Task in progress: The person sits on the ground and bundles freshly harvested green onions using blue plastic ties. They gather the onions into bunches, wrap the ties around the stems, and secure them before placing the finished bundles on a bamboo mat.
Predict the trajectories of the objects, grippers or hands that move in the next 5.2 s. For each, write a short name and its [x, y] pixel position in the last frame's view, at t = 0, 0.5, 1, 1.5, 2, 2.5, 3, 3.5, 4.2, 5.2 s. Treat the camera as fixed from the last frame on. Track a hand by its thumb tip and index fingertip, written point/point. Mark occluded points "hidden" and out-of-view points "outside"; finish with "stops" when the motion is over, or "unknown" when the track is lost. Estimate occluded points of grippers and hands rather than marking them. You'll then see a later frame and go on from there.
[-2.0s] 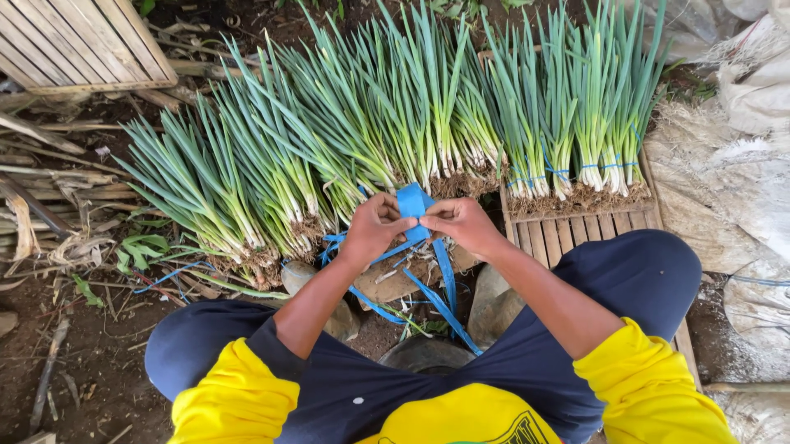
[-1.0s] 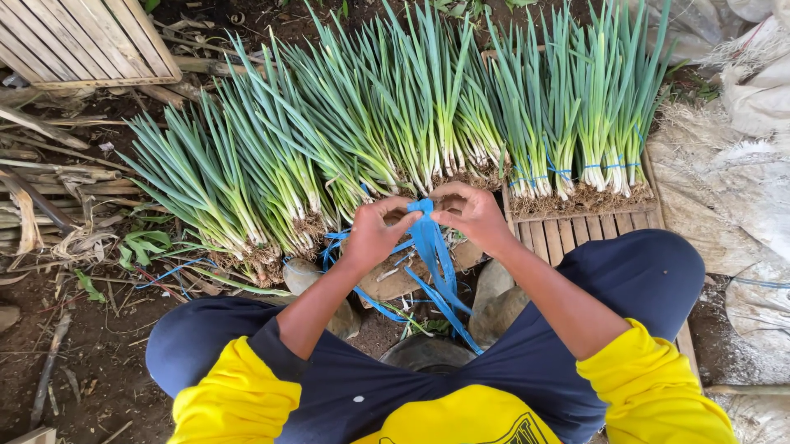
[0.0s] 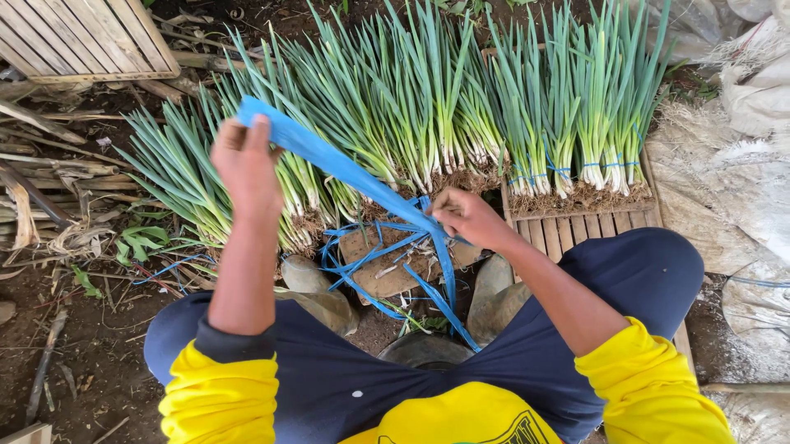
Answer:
wide blue plastic strip: [339, 166] [126, 143] [386, 233] [418, 240] [420, 249] [422, 251] [422, 252] [432, 253] [431, 228] [408, 217]
left hand: [264, 118]/[265, 116] outside [363, 178]/[367, 174] [415, 221]/[420, 215] [418, 221]/[422, 216] [422, 226]/[425, 220] [420, 222]/[427, 221] [417, 217]/[426, 219] [392, 202]/[399, 204] [418, 201]/[388, 194]
right hand: [438, 214]/[433, 218] [500, 275]/[497, 278] [418, 212]/[422, 221] [441, 211]/[435, 206] [437, 222]/[432, 218] [434, 226]/[431, 220] [431, 228]/[432, 224] [433, 228]/[428, 219] [439, 217]/[437, 219] [425, 220]/[427, 218]

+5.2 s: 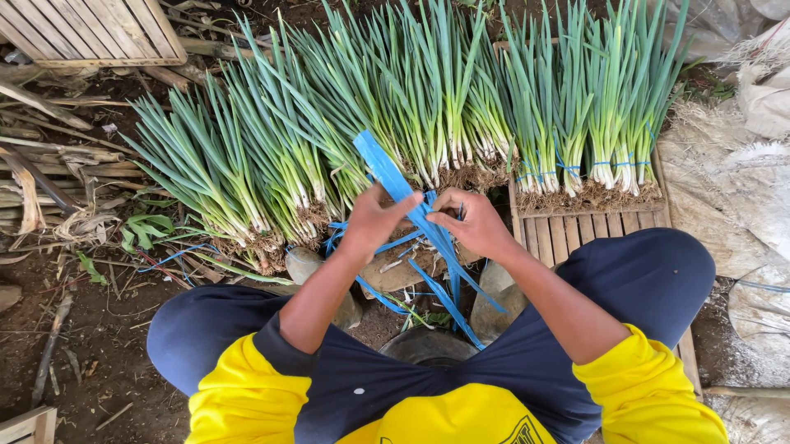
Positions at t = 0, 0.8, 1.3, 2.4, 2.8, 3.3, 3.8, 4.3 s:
wide blue plastic strip: [413, 210] [287, 136] [261, 130] [397, 255] [406, 273] [417, 301] stops
thin blue plastic tie: hidden hidden hidden hidden hidden [440, 231] [445, 212] [444, 209]
left hand: [425, 194]/[394, 186] [280, 120]/[294, 121] [275, 134]/[278, 133] [397, 243]/[387, 220] [419, 222]/[430, 201] [434, 238]/[440, 233] [433, 240]/[438, 236] [433, 228]/[440, 227]
right hand: [431, 214]/[433, 212] [441, 275]/[442, 277] [455, 255]/[457, 254] [458, 208]/[451, 212] [447, 221]/[440, 222] [447, 221]/[439, 218] [462, 191]/[464, 177] [463, 181]/[463, 167]

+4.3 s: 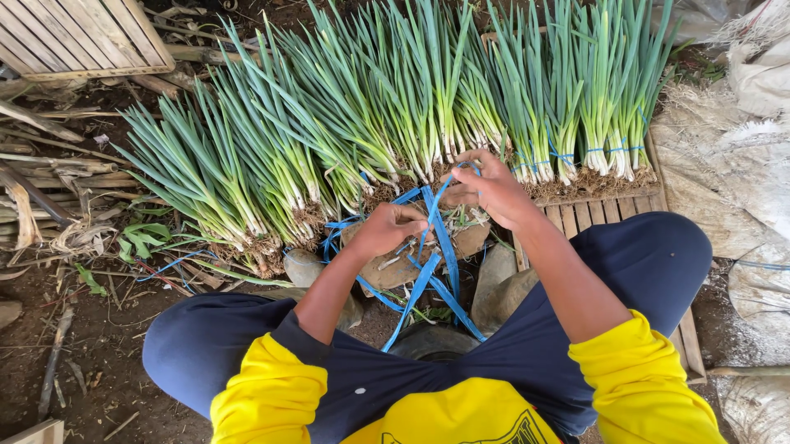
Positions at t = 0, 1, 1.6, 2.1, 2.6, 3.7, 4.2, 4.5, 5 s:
thin blue plastic tie: [436, 203] [425, 208] [426, 208] [426, 208] [425, 208] [417, 199] [419, 203] stops
left hand: [426, 223]/[433, 222] [423, 210]/[433, 210] [425, 210]/[432, 214] [427, 211]/[433, 212] [427, 211]/[433, 212] [411, 197]/[416, 195] [415, 202]/[422, 201] stops
right hand: [453, 174]/[453, 160] [432, 209]/[424, 205] [429, 208]/[421, 205] [429, 207]/[423, 208] [429, 207]/[423, 209] [429, 214]/[422, 210] stops

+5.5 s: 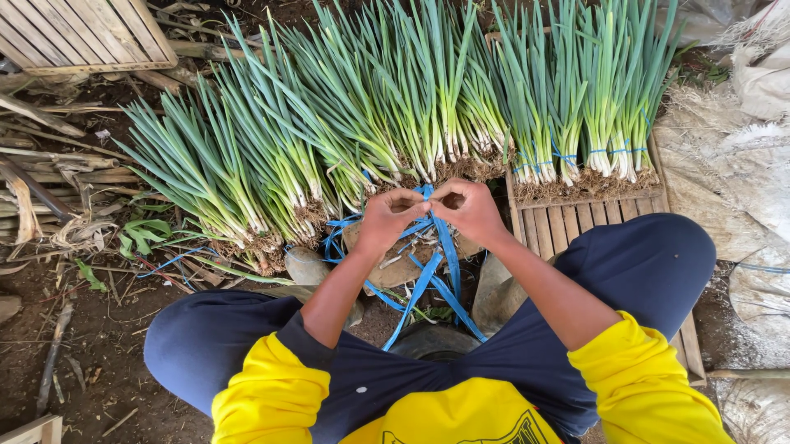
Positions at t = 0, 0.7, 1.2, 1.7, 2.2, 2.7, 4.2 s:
thin blue plastic tie: [428, 203] [425, 201] [421, 193] [354, 153] [344, 176] [407, 242] [434, 214]
left hand: [427, 203]/[425, 198] [425, 208]/[424, 200] [417, 202]/[415, 194] [350, 149]/[346, 144] [339, 167]/[340, 158] [405, 260]/[403, 257] [423, 223]/[425, 219]
right hand: [427, 205]/[427, 200] [431, 202]/[426, 197] [447, 184]/[444, 185] [470, 179]/[465, 179] [451, 255]/[461, 260] [455, 219]/[462, 226] [449, 210]/[447, 210]

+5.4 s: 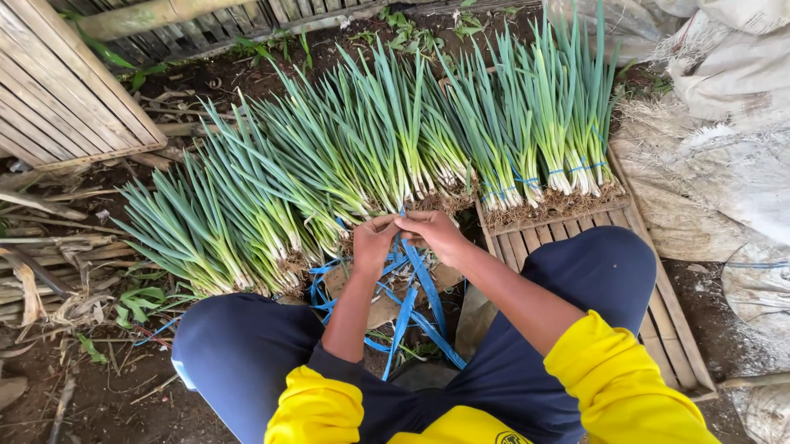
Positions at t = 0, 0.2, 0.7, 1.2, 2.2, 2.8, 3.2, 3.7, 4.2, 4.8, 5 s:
thin blue plastic tie: [401, 222] [407, 212] [422, 198] [414, 176] [412, 151] [412, 152] [414, 153] [411, 153] [410, 154] [393, 190] [393, 208]
bunch of green onions: [244, 221] [244, 221] [244, 221] [244, 221] [244, 221] [237, 216] [207, 205] [248, 191] [250, 205] [214, 203] [173, 200]
small bunch of green onions: hidden hidden hidden hidden hidden hidden hidden hidden hidden [216, 193] [192, 201]
left hand: [400, 220]/[401, 218] [405, 219]/[407, 221] [405, 243]/[410, 241] [394, 261]/[395, 257] [290, 242]/[270, 249] [266, 247]/[253, 248] [251, 232]/[232, 245] [288, 223]/[264, 234] [299, 237]/[271, 243] [232, 220]/[233, 230] [223, 219]/[214, 236]
right hand: [398, 220]/[398, 219] [403, 219]/[400, 217] [423, 188]/[421, 189] [420, 143]/[419, 139] [414, 136]/[409, 136] [412, 136]/[408, 139] [411, 138]/[404, 138] [412, 142]/[407, 144] [410, 147]/[402, 147] [384, 176]/[379, 180] [372, 193]/[369, 199]

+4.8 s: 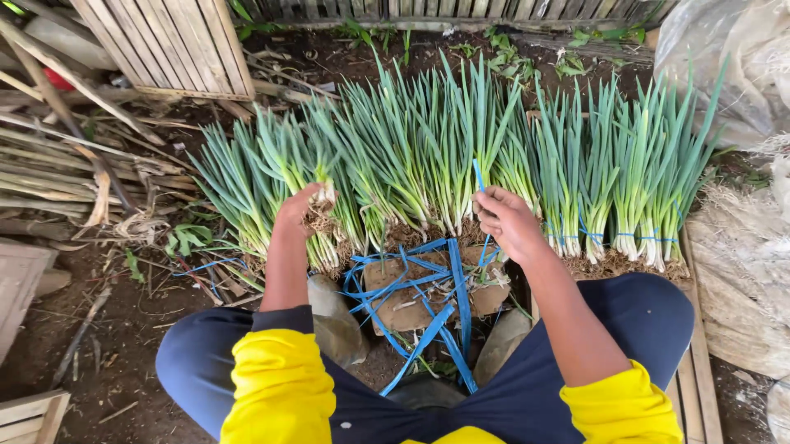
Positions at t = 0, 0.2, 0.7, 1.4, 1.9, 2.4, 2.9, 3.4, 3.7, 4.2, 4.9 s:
thin blue plastic tie: [485, 211] [481, 229] [456, 235] [468, 221] [414, 233] [379, 228] [390, 218] [401, 208] hidden hidden hidden
bunch of green onions: [296, 170] [270, 159] [391, 183] [380, 180] [304, 110] [301, 97] [279, 96] [297, 92] [305, 88] [313, 85] [315, 84]
small bunch of green onions: [325, 166] [315, 171] [425, 207] [427, 159] [330, 161] [276, 137] [262, 149] [241, 132] stops
left hand: [310, 192]/[305, 201] [313, 190]/[293, 203] [415, 267]/[398, 241] [392, 235]/[369, 217] [308, 115]/[316, 119] [267, 96]/[280, 100] [261, 92]/[285, 112] [275, 88]/[302, 107] [284, 86]/[310, 107] [294, 86]/[315, 113] [294, 88]/[316, 106]
right hand: [480, 196]/[474, 198] [465, 208]/[459, 213] [435, 237]/[440, 230] [444, 222]/[452, 213] [391, 236]/[407, 227] [352, 199]/[357, 194] [346, 255]/[358, 240] [395, 221]/[401, 220] [407, 220]/[415, 209] [398, 224]/[407, 224] [403, 252]/[400, 247]

